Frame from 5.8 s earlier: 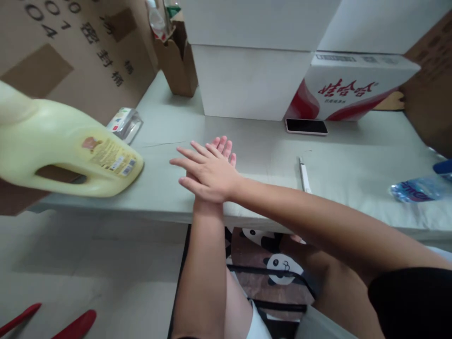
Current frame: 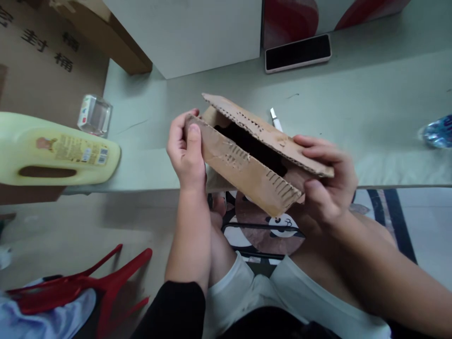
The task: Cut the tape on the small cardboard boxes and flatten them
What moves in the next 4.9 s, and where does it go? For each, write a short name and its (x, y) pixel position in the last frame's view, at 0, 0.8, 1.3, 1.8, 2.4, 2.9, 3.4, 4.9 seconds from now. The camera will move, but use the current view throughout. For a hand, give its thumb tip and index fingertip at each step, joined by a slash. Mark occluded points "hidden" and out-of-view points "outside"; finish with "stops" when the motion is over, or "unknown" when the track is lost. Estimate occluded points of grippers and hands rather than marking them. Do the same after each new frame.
small brown cardboard box: (256, 158) (254, 155) (254, 156) (257, 158) (221, 80) (278, 100) (258, 120) (238, 151)
white utility knife: (276, 121) (276, 121) (276, 121) (276, 121) (276, 121) hidden hidden (276, 141)
left hand: (191, 126)/(195, 115) (208, 129)/(207, 117) (206, 129)/(211, 119) (195, 132)/(204, 120) (187, 125)/(198, 128) (228, 135)/(239, 150) unknown
right hand: (302, 184)/(301, 155) (303, 175)/(291, 167) (305, 175)/(292, 167) (327, 168)/(317, 132) (281, 174)/(264, 139) (305, 159)/(296, 122) (292, 168)/(278, 145) (277, 169)/(277, 163)

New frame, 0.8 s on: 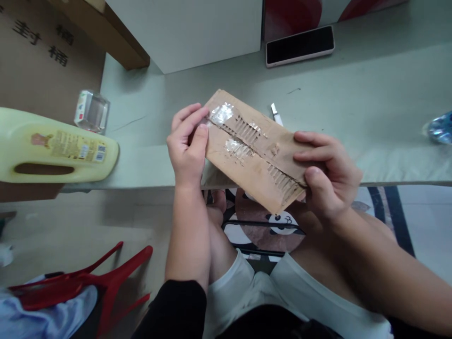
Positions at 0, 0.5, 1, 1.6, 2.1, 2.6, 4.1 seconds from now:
small brown cardboard box: (254, 151) (254, 151) (257, 153) (220, 73) (279, 94) (258, 114) (238, 147)
white utility knife: (277, 115) (277, 115) (277, 115) (277, 115) hidden hidden (277, 137)
left hand: (206, 124)/(205, 112) (204, 124)/(209, 114) (194, 128)/(203, 115) (185, 121)/(196, 123) (227, 131)/(239, 147) unknown
right hand: (304, 170)/(293, 162) (306, 170)/(293, 163) (330, 163)/(320, 126) (282, 170)/(264, 134) (307, 155)/(297, 116) (293, 163)/(279, 140) (277, 166)/(277, 159)

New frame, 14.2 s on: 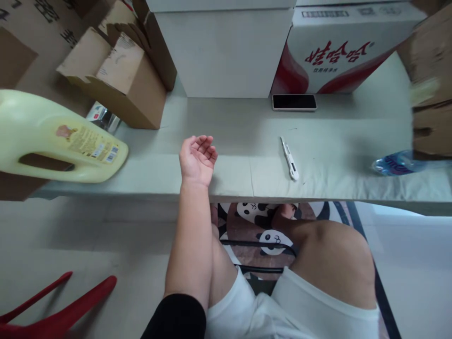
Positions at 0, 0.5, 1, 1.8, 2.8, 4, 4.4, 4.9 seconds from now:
small brown cardboard box: (120, 80) (120, 80) (120, 80) (121, 84) (244, 154) (258, 159) (253, 155) (217, 105)
left hand: (194, 135)/(201, 139) (195, 132)/(203, 137) (193, 130)/(199, 137) (147, 143)/(149, 147) (187, 121)/(201, 128) (230, 132)/(238, 124) (218, 134)/(229, 125) (208, 127)/(214, 126)

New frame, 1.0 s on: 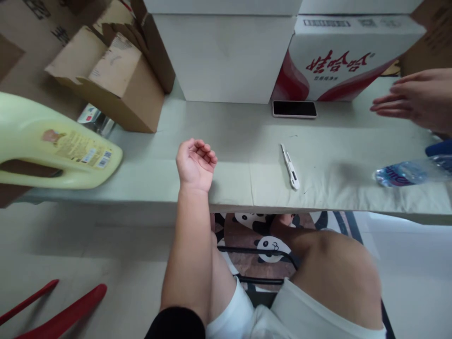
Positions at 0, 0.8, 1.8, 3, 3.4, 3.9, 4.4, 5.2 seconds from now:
small brown cardboard box: (113, 83) (118, 85) (245, 161) (258, 166) (254, 162) (217, 110) (257, 156) (237, 176)
left hand: (192, 138)/(198, 145) (142, 150)/(144, 155) (185, 129)/(200, 136) (231, 140)/(240, 132) (219, 142)/(230, 133) (207, 134)/(214, 132) unknown
right hand: (372, 94)/(374, 92) (110, 114)/(103, 109) (312, 179)/(320, 161) (315, 180)/(305, 152) (320, 176)/(321, 144) (298, 184)/(289, 149) (315, 178)/(300, 157) (294, 174)/(294, 157)

